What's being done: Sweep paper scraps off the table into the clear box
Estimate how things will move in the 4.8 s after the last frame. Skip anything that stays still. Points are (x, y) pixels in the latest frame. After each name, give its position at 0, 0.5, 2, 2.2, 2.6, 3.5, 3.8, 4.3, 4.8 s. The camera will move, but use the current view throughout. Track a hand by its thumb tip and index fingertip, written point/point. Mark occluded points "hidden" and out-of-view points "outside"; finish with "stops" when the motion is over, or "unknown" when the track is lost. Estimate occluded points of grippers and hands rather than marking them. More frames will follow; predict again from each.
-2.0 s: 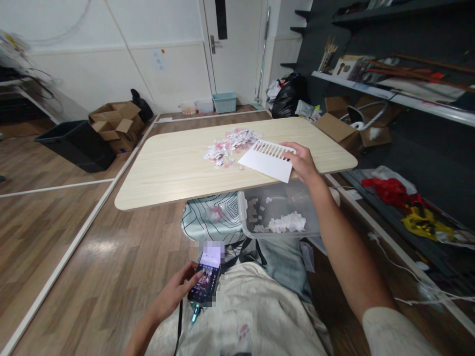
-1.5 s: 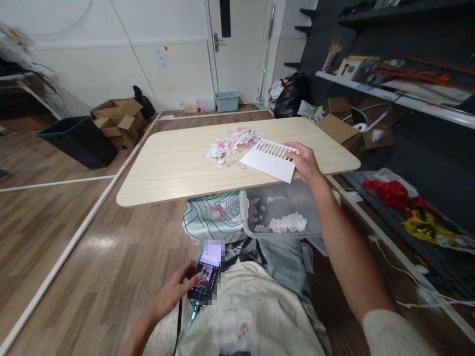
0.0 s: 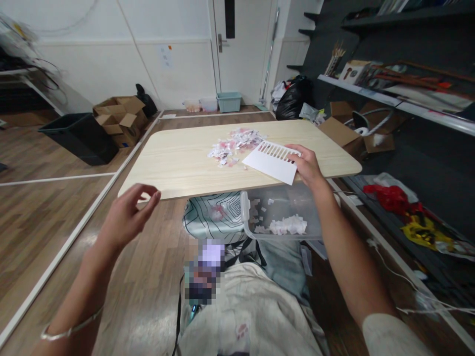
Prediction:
left hand: (159, 193)/(156, 197) (179, 175)/(159, 170) (157, 153)/(147, 157) stops

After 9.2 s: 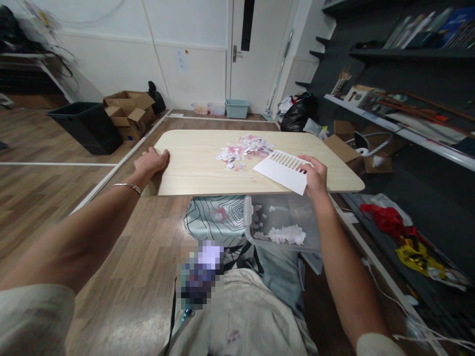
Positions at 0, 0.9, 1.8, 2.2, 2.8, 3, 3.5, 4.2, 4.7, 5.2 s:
left hand: (167, 150)/(154, 153) (168, 149)/(154, 151) (167, 149)/(153, 153) (167, 149)/(153, 153) (167, 150)/(152, 153) (167, 150)/(152, 153) (167, 150)/(153, 154) (162, 167)/(161, 171) (179, 276)/(181, 278) (195, 265)/(193, 273)

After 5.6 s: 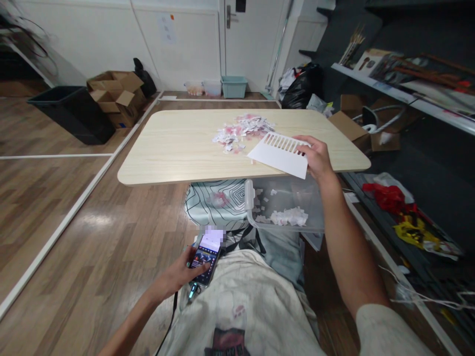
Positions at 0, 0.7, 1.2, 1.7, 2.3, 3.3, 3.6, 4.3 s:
left hand: (210, 261)/(205, 254) (194, 252)/(201, 251) (198, 245)/(199, 256) (212, 262)/(202, 253) (209, 263)/(202, 253) (201, 246)/(198, 258) (201, 249)/(199, 258) unknown

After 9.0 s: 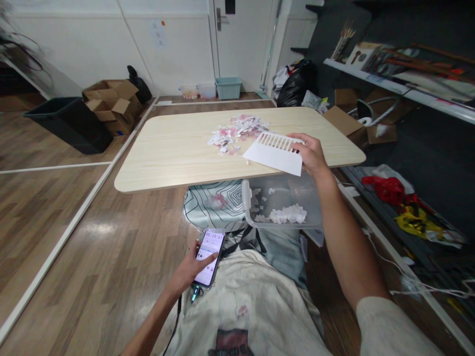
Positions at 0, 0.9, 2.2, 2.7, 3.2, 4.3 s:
left hand: (219, 251)/(205, 248) (206, 249)/(204, 252) (204, 273)/(203, 249) (205, 273)/(204, 250) (204, 269)/(205, 250) (196, 257)/(203, 259)

